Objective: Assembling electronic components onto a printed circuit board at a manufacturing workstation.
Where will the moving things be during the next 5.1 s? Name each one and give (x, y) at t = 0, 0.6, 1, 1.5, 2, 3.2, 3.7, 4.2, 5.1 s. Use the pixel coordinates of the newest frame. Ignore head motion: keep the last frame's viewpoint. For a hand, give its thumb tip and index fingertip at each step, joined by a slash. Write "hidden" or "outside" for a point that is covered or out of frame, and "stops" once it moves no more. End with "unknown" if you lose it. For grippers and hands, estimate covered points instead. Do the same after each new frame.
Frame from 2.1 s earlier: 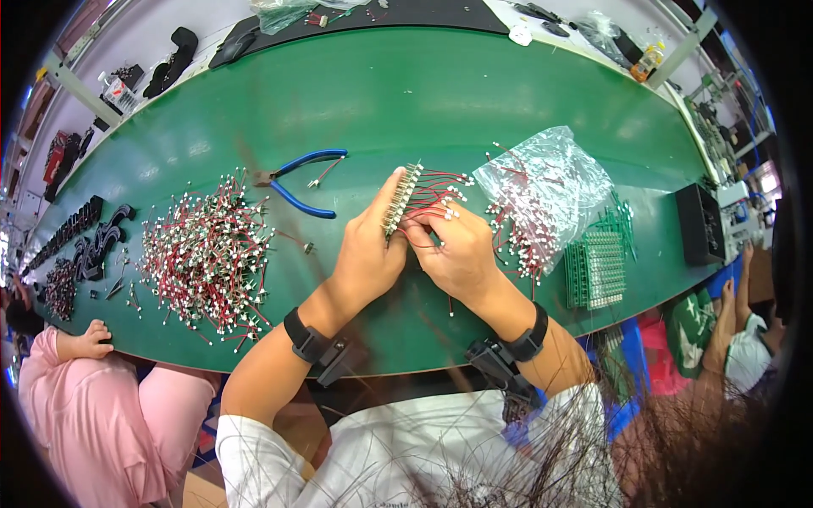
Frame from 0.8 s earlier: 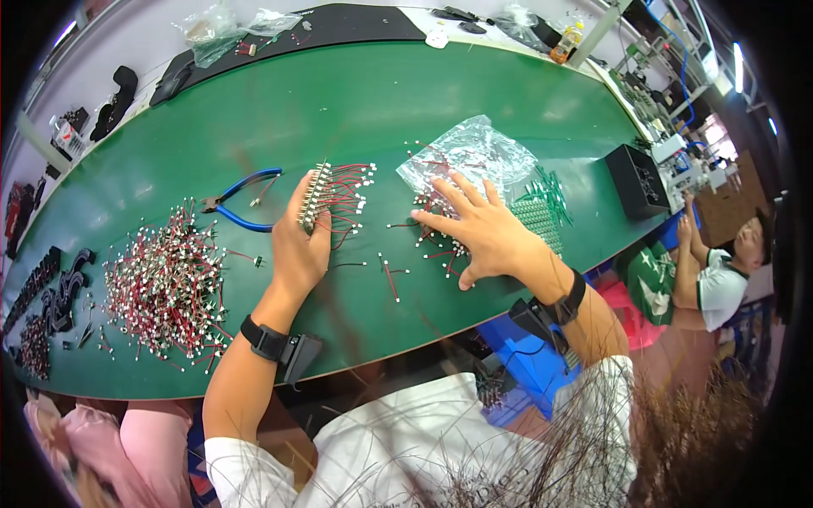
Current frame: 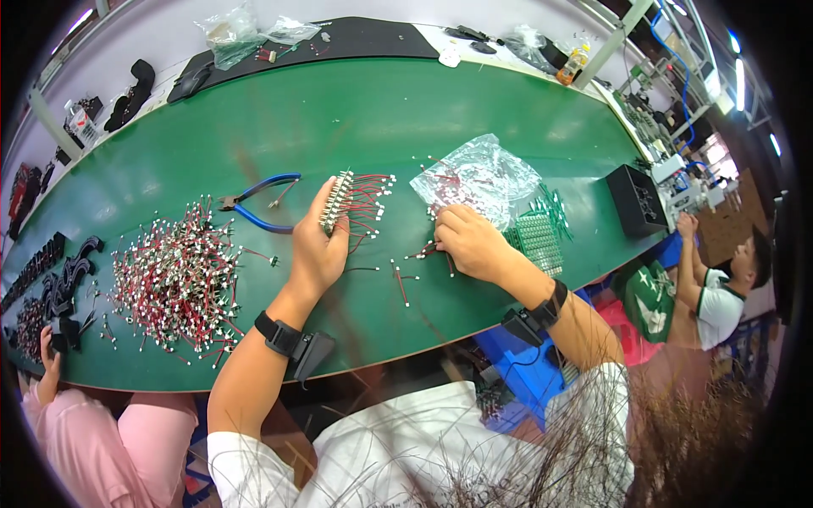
green circuit board panel with connectors: (337, 203) (327, 198) (313, 196) (312, 195) (312, 196) (347, 209) (351, 211) (356, 214) (358, 213)
small bunch of red connector wires: (443, 245) (408, 166) (390, 199) (388, 215) (384, 220) (376, 237) stops
left hand: (343, 214)/(334, 178) (337, 207)/(319, 177) (329, 204)/(313, 176) (328, 204)/(313, 176) (330, 204)/(317, 175) (352, 231)/(339, 181) (355, 233)/(345, 183) (362, 232)/(349, 180) (355, 235)/(348, 182)
right hand: (443, 243)/(444, 238) (405, 175)/(403, 178) (398, 210)/(393, 209) (392, 212)/(384, 218) (390, 220)/(366, 199) (364, 238)/(358, 229) (366, 238)/(362, 229) stops

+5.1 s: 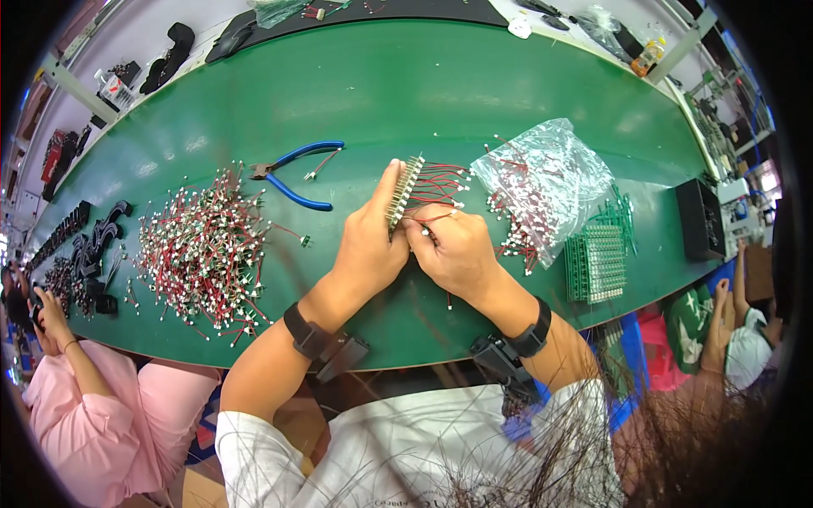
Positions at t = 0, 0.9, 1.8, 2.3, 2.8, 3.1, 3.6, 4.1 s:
green circuit board panel with connectors: (405, 194) (368, 174) (373, 173) (398, 183) (401, 187) (405, 187) stops
left hand: (400, 219)/(395, 158) (382, 189)/(360, 149) (387, 193)/(361, 148) (403, 210)/(389, 155) (411, 213)/(394, 156) (409, 213)/(393, 155) (409, 213)/(402, 164) (411, 213)/(403, 164)

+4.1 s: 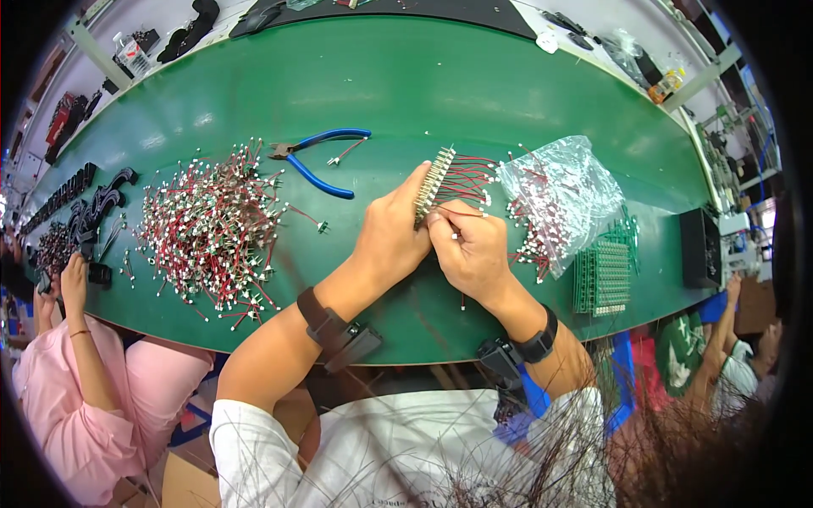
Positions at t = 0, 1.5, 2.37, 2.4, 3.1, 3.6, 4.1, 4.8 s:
green circuit board panel with connectors: (434, 184) (439, 186) (398, 166) (397, 166) (415, 190) (425, 192) stops
small bunch of red connector wires: (451, 226) (448, 233) (449, 216) (452, 212) (467, 190) hidden hidden hidden
left hand: (433, 210)/(431, 161) (426, 214)/(430, 163) (413, 184)/(414, 167) (412, 183)/(414, 167) (425, 204)/(431, 180) (435, 213)/(437, 157) (434, 212)/(433, 155) (434, 220)/(441, 162)
right hand: (434, 215)/(428, 212) (428, 221)/(434, 218) (450, 212)/(451, 197) (451, 209)/(452, 195) (464, 194)/(465, 193) (461, 197)/(462, 195) (459, 202)/(461, 191) (454, 210)/(456, 192)

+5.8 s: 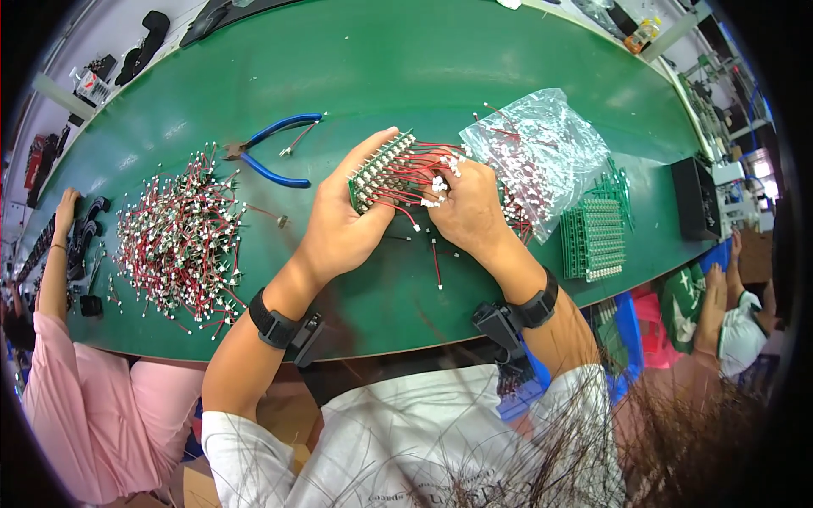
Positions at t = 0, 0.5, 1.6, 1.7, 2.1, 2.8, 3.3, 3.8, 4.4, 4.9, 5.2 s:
green circuit board panel with connectors: (384, 171) (367, 169) (340, 159) (342, 160) (355, 161) (366, 166) (380, 172) stops
small bunch of red connector wires: hidden (421, 162) (420, 172) (410, 176) (402, 184) (403, 180) hidden hidden hidden hidden hidden
left hand: (391, 196)/(395, 132) (380, 180)/(368, 125) (355, 165)/(337, 129) (357, 166)/(340, 129) (370, 174)/(353, 128) (381, 180)/(366, 130) (393, 192)/(383, 133) stops
right hand: (423, 178)/(416, 161) (422, 160)/(423, 157) (424, 171)/(405, 138) (417, 177)/(397, 148) (406, 184)/(402, 177) (409, 179)/(408, 168) (411, 177)/(413, 162) (410, 184)/(417, 167) (417, 185)/(417, 175) (410, 184)/(415, 171) (411, 183)/(419, 166)

